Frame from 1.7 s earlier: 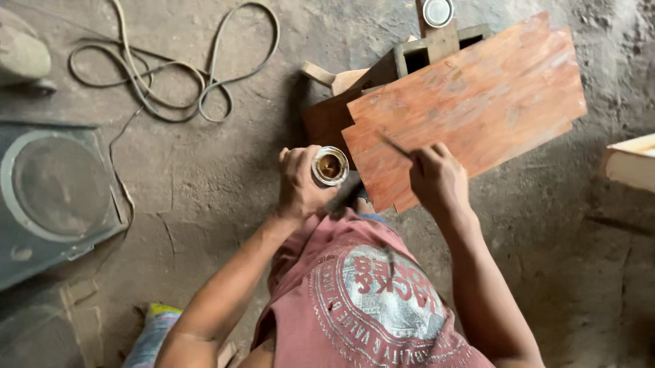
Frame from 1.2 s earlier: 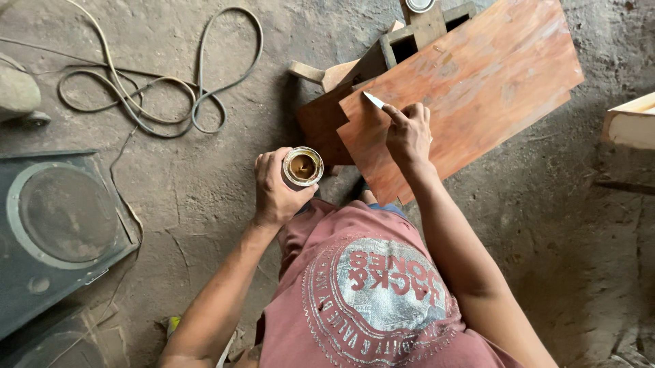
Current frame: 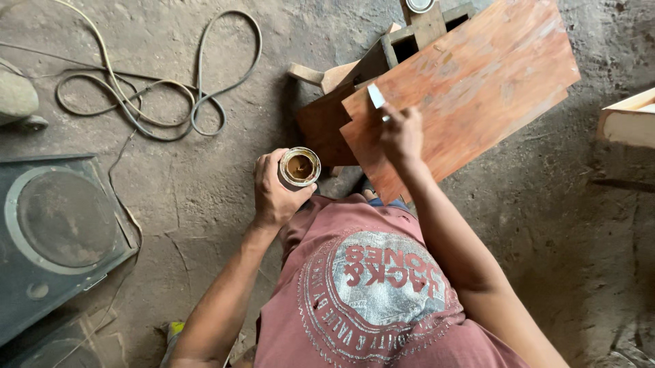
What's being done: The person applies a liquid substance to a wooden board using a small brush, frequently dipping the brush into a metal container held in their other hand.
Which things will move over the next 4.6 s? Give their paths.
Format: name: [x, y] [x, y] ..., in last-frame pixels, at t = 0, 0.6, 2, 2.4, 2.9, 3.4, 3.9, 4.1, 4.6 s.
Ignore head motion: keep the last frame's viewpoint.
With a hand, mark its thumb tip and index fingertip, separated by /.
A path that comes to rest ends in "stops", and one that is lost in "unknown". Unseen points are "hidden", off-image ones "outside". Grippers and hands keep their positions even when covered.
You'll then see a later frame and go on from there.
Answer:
small putty knife: [380, 102] [373, 108] [396, 110] [363, 123] [378, 102] [392, 101] [397, 106] [380, 109] [372, 107]
right hand: [390, 122]/[382, 107] [386, 122]/[378, 112] [406, 121]/[398, 111] [384, 133]/[369, 128] [395, 109]/[375, 104] [410, 112]/[397, 104] [409, 125]/[400, 110] [390, 124]/[384, 114] [382, 121]/[378, 115]

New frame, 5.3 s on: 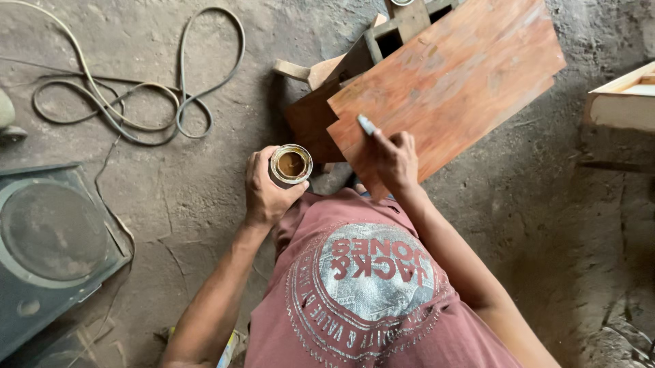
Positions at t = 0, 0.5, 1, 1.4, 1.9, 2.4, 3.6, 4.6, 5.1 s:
small yellow metal can: [291, 166] [289, 166] [290, 165] [288, 166] [322, 168] [378, 148] [377, 144] [371, 143] [370, 144]
small putty knife: [370, 129] [364, 143] [349, 147] [367, 148] [375, 154] hidden [405, 80] [370, 114] [404, 80]
left hand: [305, 182]/[279, 149] [305, 182]/[280, 150] [306, 181]/[281, 150] [303, 183]/[279, 151] [336, 186]/[316, 155] [385, 156]/[369, 132] [389, 162]/[368, 130] [380, 164]/[356, 132] [381, 163]/[353, 131]
right hand: [384, 147]/[378, 132] [377, 158]/[367, 149] [358, 162]/[357, 149] [383, 166]/[370, 161] [401, 165]/[387, 154] [471, 153]/[460, 141] [408, 101]/[403, 90] [391, 122]/[383, 114] [410, 104]/[401, 93]

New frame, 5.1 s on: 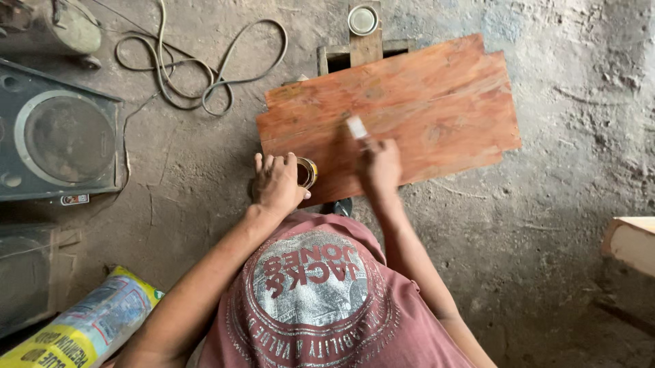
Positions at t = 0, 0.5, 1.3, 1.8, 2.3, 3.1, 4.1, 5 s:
small putty knife: [359, 131] [352, 139] [388, 124] [409, 102] [348, 150] [462, 77] [480, 57] [390, 186]
left hand: [309, 194]/[291, 155] [308, 193]/[290, 154] [305, 194]/[289, 163] [305, 196]/[290, 166] [306, 196]/[289, 167] [308, 196]/[293, 166] [304, 200]/[286, 169] [248, 177]/[232, 163]
right hand: [360, 154]/[354, 142] [372, 141]/[376, 145] [396, 142]/[398, 131] [416, 120]/[416, 109] [367, 159]/[366, 153] [446, 95]/[440, 87] [484, 73]/[479, 62] [398, 204]/[396, 193]

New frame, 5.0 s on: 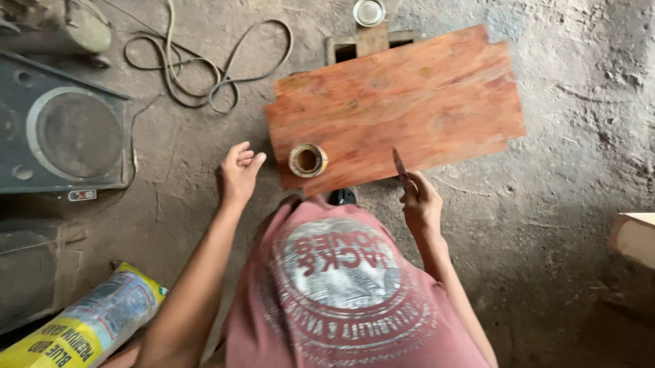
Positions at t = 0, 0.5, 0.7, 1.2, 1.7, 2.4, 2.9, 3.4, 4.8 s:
small yellow metal can: [308, 160] [312, 170] [310, 163] [365, 202] [460, 275] [525, 288] [515, 265] [537, 264] [494, 244]
small putty knife: [401, 169] [315, 146] [308, 140] [383, 187] [499, 281] [569, 285] [555, 254] [581, 254] [515, 218]
notched wooden board with filler patches: [396, 109] [394, 124] [389, 124] [339, 125] [392, 137] [434, 204] [448, 188] [454, 162] [455, 198]
left hand: [263, 157]/[248, 144] [280, 163]/[282, 168] [286, 158]/[283, 163] [254, 177]/[262, 161] [365, 170]/[364, 169] [428, 203]/[430, 196] [440, 191]/[443, 185] [445, 152]/[452, 146] [369, 177]/[347, 168]
right hand: [409, 185]/[407, 176] [297, 180]/[323, 150] [287, 179]/[315, 149] [342, 211]/[372, 199] [460, 286]/[488, 283] [527, 285]/[559, 292] [515, 262]/[548, 268] [534, 259]/[572, 265] [485, 250]/[518, 232]

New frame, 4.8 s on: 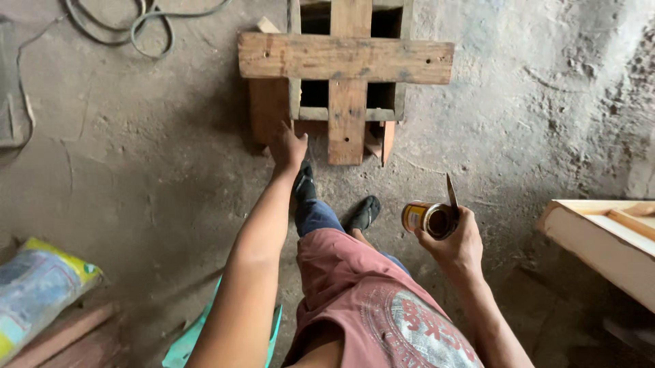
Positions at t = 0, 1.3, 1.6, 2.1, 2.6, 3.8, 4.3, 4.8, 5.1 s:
small yellow metal can: [429, 220] [425, 198] [508, 210] [525, 241] [444, 184] [364, 149] [362, 151] [351, 145] [354, 149]
small putty knife: [452, 197] [453, 176] [553, 200] [574, 243] [490, 163] [471, 190] [489, 175] [481, 152] [475, 145]
notched wooden board with dark knots: [268, 110] [42, 332] [301, 227] [371, 116] [382, 122] [378, 231] stops
left hand: [304, 133]/[278, 122] outside [158, 334]/[136, 309] [244, 147]/[248, 139] [256, 136]/[254, 127] [370, 166]/[368, 129] [373, 168]/[349, 134] [341, 141]/[333, 131] [344, 152]/[336, 134]
right hand: [420, 231]/[453, 210] [423, 207]/[446, 187] [507, 214]/[531, 203] [530, 247]/[554, 244] [434, 191]/[473, 177] [456, 211]/[469, 202] [497, 193]/[493, 184] [494, 165]/[490, 155] [493, 159]/[484, 147]

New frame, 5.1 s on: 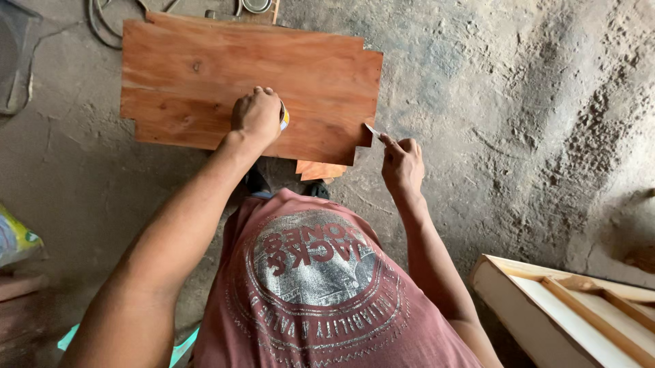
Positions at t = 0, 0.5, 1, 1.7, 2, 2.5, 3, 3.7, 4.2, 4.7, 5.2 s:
small yellow metal can: [280, 116] [283, 116] [284, 115] [284, 112] [282, 113] [283, 109] [283, 110] [317, 127] [311, 119] [306, 119] [304, 118]
small putty knife: [377, 134] [387, 137] [383, 137] [351, 159] [344, 158] [353, 158] [344, 166] [332, 145] [364, 170] stops
left hand: [271, 115]/[268, 98] [272, 110]/[270, 103] [272, 110]/[270, 98] [273, 110]/[271, 98] [272, 112]/[270, 99] [271, 105]/[270, 95] [272, 112]/[269, 96] [311, 141]/[317, 106] [313, 138]/[308, 103] [306, 144]/[304, 101] [307, 143]/[303, 99]
right hand: [389, 149]/[383, 137] [396, 147]/[388, 139] [392, 148]/[384, 141] [364, 171]/[355, 161] [361, 165]/[350, 157] [365, 176]/[355, 162] [359, 178]/[351, 166] [344, 163]/[340, 146] [371, 188]/[369, 181] [367, 197]/[368, 182] [365, 190]/[364, 178]

